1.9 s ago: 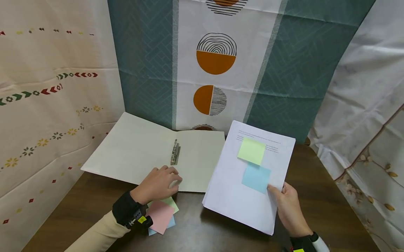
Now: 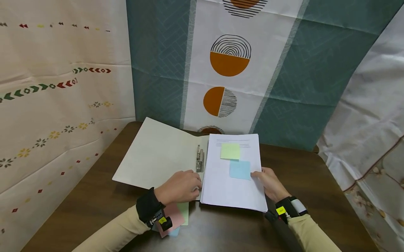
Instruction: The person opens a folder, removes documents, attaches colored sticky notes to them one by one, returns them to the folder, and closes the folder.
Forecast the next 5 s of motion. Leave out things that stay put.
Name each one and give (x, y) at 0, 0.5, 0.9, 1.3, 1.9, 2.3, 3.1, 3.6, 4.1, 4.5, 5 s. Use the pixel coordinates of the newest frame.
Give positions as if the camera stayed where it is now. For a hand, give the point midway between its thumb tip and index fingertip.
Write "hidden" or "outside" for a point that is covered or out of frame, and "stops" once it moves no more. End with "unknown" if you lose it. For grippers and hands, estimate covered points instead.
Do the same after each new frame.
stack of white documents with green and blue sticky notes: (234, 170) (226, 166) (223, 168) (223, 169) (225, 168) (224, 167) (204, 169) stops
right hand: (249, 171) (243, 168) (240, 169) (246, 164) (248, 163) (245, 160) (214, 147) (201, 146) (197, 147) stops

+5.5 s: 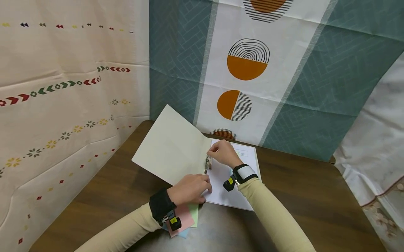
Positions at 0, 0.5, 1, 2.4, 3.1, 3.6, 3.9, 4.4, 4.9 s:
right hand: (206, 154) (203, 165) (204, 166) (204, 173) (204, 173) (223, 170) (241, 178) (244, 188) (244, 188)

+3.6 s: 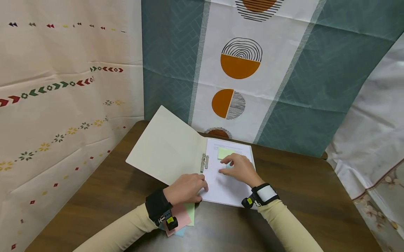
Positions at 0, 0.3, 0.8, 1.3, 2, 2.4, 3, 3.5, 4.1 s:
cream folder with metal clip: (189, 157) (189, 157) (189, 157) (189, 157) (189, 157) (189, 157) (190, 159) (194, 159) (201, 161)
left hand: (202, 196) (202, 196) (203, 196) (204, 189) (156, 140) (137, 144) (141, 145) (153, 138) (176, 129)
right hand: (218, 168) (236, 175) (240, 185) stops

